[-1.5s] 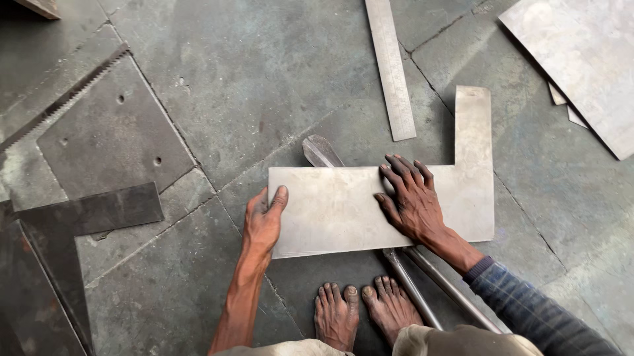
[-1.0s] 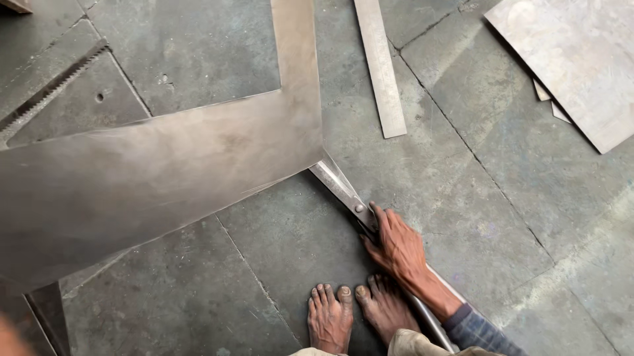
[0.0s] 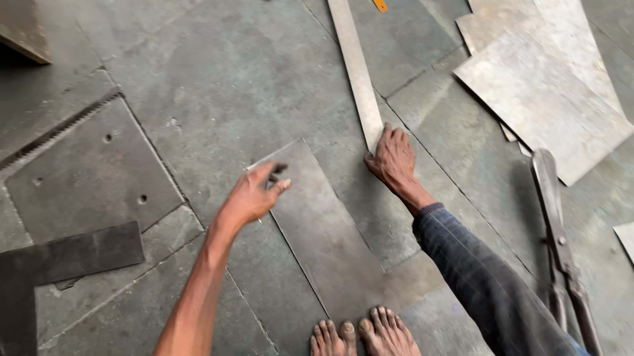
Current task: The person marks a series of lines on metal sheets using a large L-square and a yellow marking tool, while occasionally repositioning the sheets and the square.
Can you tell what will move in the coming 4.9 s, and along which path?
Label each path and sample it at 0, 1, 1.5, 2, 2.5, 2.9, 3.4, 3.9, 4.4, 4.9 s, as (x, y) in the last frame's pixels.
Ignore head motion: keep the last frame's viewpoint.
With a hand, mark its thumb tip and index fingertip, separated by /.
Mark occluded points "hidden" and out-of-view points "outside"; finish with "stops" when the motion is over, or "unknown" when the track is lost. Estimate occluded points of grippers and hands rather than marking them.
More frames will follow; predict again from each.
large steel L-square: (357, 69) (79, 222) (247, 205) (259, 179) (254, 176) (253, 175) (258, 171) (261, 166) (260, 166) (255, 164)
yellow marking blade: (380, 5) hidden hidden hidden (335, 106) (322, 163) (298, 109) (304, 117) (309, 123) (304, 113)
left hand: (287, 181)/(282, 165) (113, 290)/(89, 277) (204, 287)/(178, 267) (219, 227)/(212, 196) (224, 223)/(213, 196) (221, 220)/(210, 193) (221, 216)/(210, 189) (236, 202)/(236, 169) stops
right hand: (364, 156)/(387, 127) (383, 76)/(388, 56) unknown

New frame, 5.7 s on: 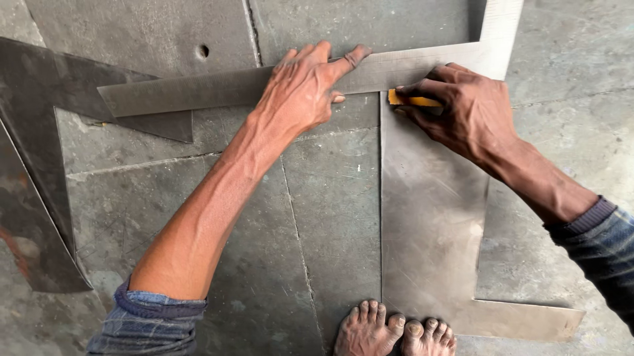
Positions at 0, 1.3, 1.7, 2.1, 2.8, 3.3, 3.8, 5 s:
large steel L-square: (381, 71) (378, 85) (385, 72) (387, 84) (378, 79) (379, 83) (380, 84) (375, 85)
yellow marking blade: (414, 99) (408, 116) (413, 261) (448, 117) (411, 219) (437, 111) (444, 117) (463, 112)
left hand: (341, 97)/(362, 49) (340, 105)/(364, 60) (343, 102)/(369, 52) (337, 111)/(363, 64) (337, 105)/(365, 56) (334, 108)/(358, 65) (335, 114)/(361, 68) (330, 111)/(354, 67)
right hand: (408, 110)/(418, 94) (399, 122)/(409, 106) (413, 247)/(413, 246) (443, 129)/(451, 111) (427, 209)/(425, 194) (425, 123)/(436, 113) (440, 131)/(444, 114) (463, 133)/(474, 129)

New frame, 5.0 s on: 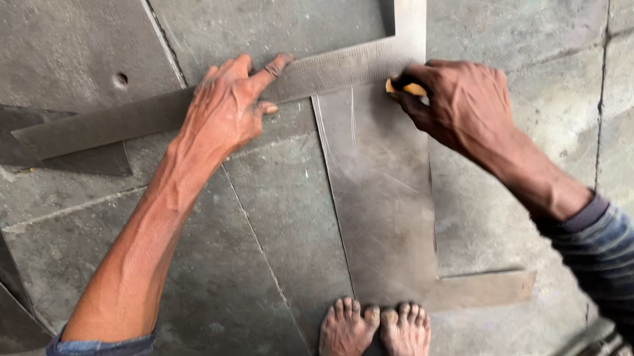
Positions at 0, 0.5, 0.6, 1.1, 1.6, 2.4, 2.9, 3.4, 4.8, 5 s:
large steel L-square: (312, 75) (311, 69) (305, 70) (300, 65) (301, 70) (303, 70) (306, 68) (310, 70) (320, 126) (325, 177)
yellow marking blade: (407, 88) (411, 85) (407, 83) (428, 75) (425, 77) (428, 81) (352, 98) (358, 98) (465, 163) (484, 177)
left hand: (272, 109)/(286, 60) (273, 102)/(287, 51) (272, 103)/(284, 51) (265, 103)/(278, 49) (268, 105)/(281, 52) (269, 103)/(282, 54) (274, 98)/(286, 47) (274, 99)/(285, 51) (284, 147)/(297, 106) (292, 197)/(308, 163)
right hand: (409, 110)/(421, 103) (404, 95)/(410, 74) (401, 92)/(409, 75) (422, 88)/(427, 70) (422, 101)/(430, 87) (423, 97)/(421, 83) (348, 106)/(351, 89) (345, 109)/(351, 88) (459, 187)/(444, 170) (491, 178)/(473, 162)

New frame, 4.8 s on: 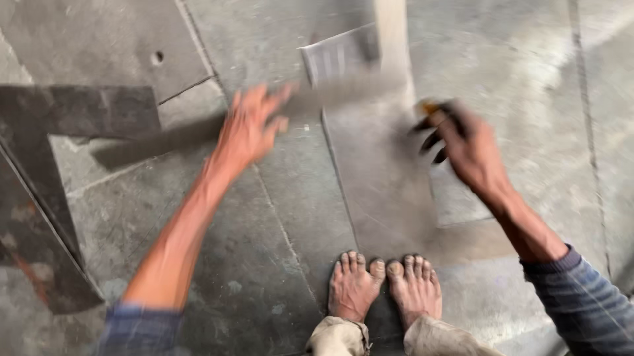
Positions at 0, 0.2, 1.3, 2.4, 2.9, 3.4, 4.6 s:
large steel L-square: (312, 102) (322, 148) (324, 147) (327, 150) (327, 150) (326, 151) (327, 155)
yellow marking blade: (429, 109) (449, 122) (417, 153) (404, 216) (406, 155) (418, 154) (393, 173)
left hand: (285, 124)/(292, 85) (295, 169)/(305, 135) (299, 171)/(309, 136) (303, 171)/(314, 137) (303, 174)/(313, 140) stops
right hand: (427, 128)/(415, 121) (452, 118)/(440, 113) (419, 141)/(426, 133) (398, 201)/(397, 188) (402, 164)/(413, 158) (411, 162)/(416, 149) (388, 185)/(388, 170)

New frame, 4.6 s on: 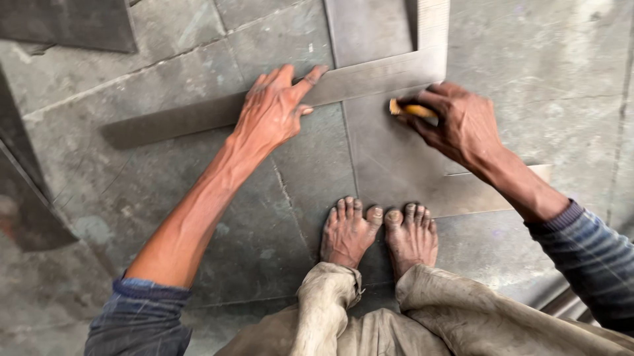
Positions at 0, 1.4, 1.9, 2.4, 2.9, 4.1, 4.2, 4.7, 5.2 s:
large steel L-square: (339, 84) (337, 83) (340, 83) (339, 79) (342, 80) (338, 84) (338, 84) (168, 17) outside
yellow marking blade: (413, 110) (393, 165) (365, 107) (365, 130) (373, 163) (380, 106) (380, 139) (406, 22) (390, 81)
left hand: (306, 109)/(322, 68) (304, 111)/(320, 70) (310, 105)/(324, 64) (308, 100)/(323, 58) (308, 104)/(323, 63) (307, 108)/(321, 64) (307, 112)/(320, 70) (177, 90)/(137, 45) (84, 186)/(26, 166)
right hand: (406, 124)/(407, 107) (404, 143)/(415, 139) (371, 120)/(365, 97) (377, 143)/(369, 124) (375, 140)/(365, 124) (377, 120)/(381, 104) (377, 141)/(379, 126) (405, 59)/(412, 22) (381, 89)/(389, 71)

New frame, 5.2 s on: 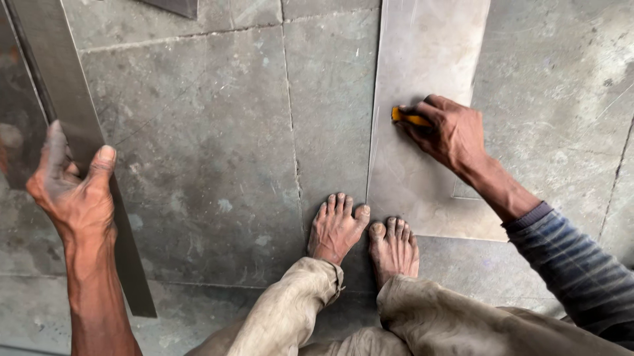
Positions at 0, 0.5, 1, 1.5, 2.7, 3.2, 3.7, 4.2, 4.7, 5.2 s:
L-shaped metal sheet: (424, 87) (424, 87) (424, 87) (424, 87) (474, 90) outside (328, 161) (345, 185) stops
large steel L-square: (48, 54) (76, 49) outside outside (69, 28) outside (284, 41) (342, 143) (339, 147) (338, 147)
yellow marking blade: (410, 118) (356, 243) (355, 178) (355, 105) hidden hidden (444, 174) (441, 96) (438, 151) (459, 145)
left hand: (113, 146)/(67, 115) (115, 150)/(73, 116) (20, 206)/outside (312, 223)/(302, 206) (369, 239)/(350, 215) (363, 235)/(343, 215) (253, 129)/(242, 80) (317, 161)/(330, 127) (315, 165)/(328, 132) (314, 165)/(327, 132)
right hand: (401, 123)/(410, 109) (357, 274)/(347, 255) outside (382, 109)/(378, 98) (387, 244)/(395, 231) (439, 187)/(452, 174) (437, 175)/(444, 165) (429, 115)/(437, 107) (445, 161)/(453, 159) (463, 151)/(467, 146)

